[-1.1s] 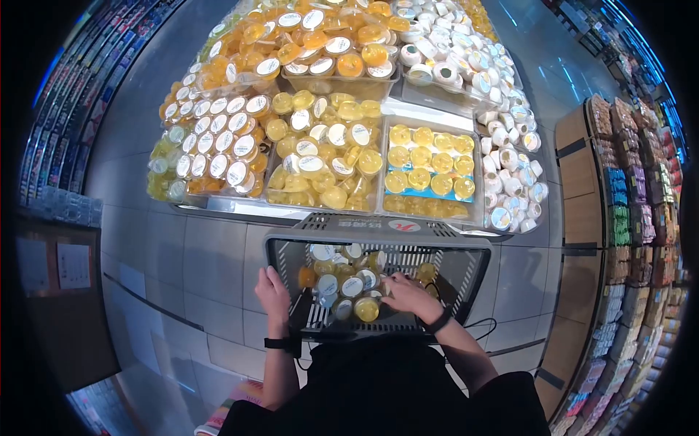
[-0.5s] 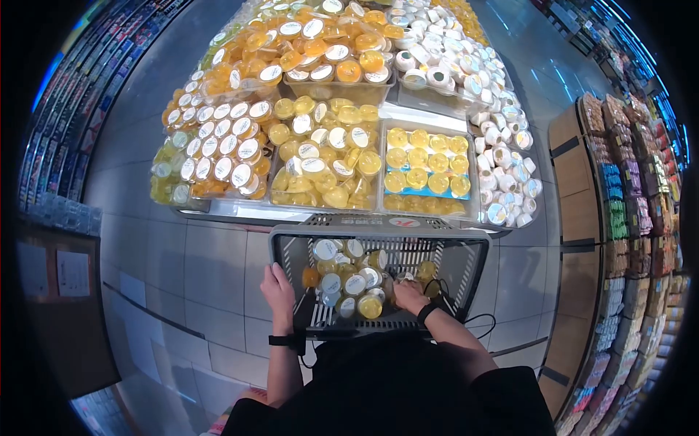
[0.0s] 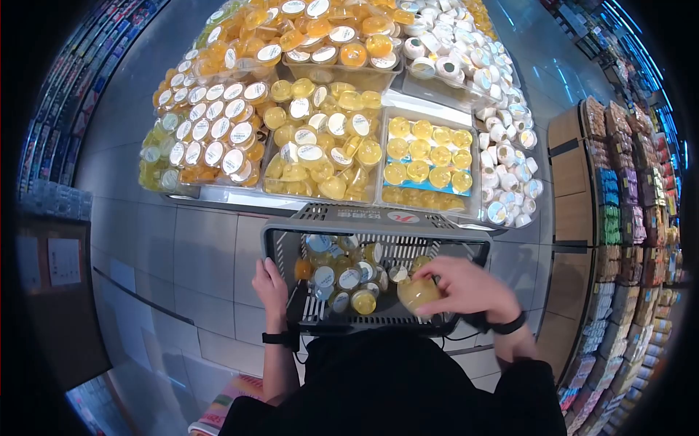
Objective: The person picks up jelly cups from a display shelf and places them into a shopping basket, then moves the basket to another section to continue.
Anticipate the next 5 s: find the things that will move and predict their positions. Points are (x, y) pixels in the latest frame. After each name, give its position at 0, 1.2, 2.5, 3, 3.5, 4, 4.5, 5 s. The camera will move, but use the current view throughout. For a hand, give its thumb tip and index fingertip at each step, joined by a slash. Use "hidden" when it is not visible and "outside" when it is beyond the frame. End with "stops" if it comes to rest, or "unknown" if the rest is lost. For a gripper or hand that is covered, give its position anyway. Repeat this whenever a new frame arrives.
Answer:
yellow jelly cup: (418, 293) (394, 193) stops
yellow jelly cup: hidden hidden hidden (394, 291) (439, 193) (421, 196) stops
right hand: (421, 307)/(422, 275) (393, 194)/(402, 176) (390, 289)/(389, 277) (395, 299)/(396, 276) (445, 189)/(445, 177) (424, 198)/(432, 199) (470, 213)/(469, 212) (413, 283)/(414, 275)

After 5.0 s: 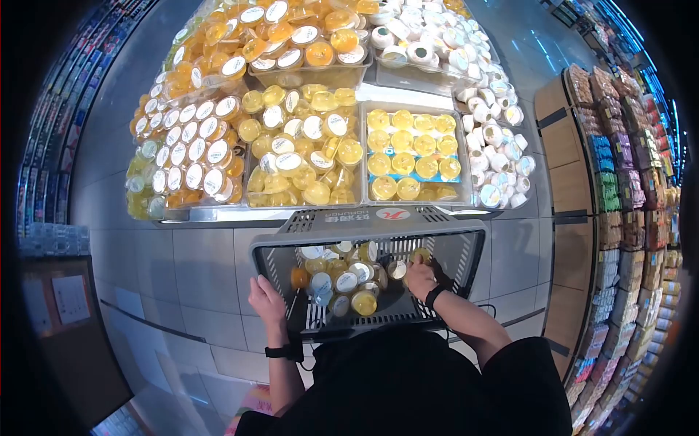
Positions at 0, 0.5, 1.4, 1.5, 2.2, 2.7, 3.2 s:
yellow jelly cup: hidden hidden (464, 184) (454, 185) (431, 187) stops
right hand: (412, 277)/(413, 269) (411, 275)/(412, 273) (457, 195)/(468, 170) (453, 193)/(462, 174) (426, 194)/(443, 185) stops

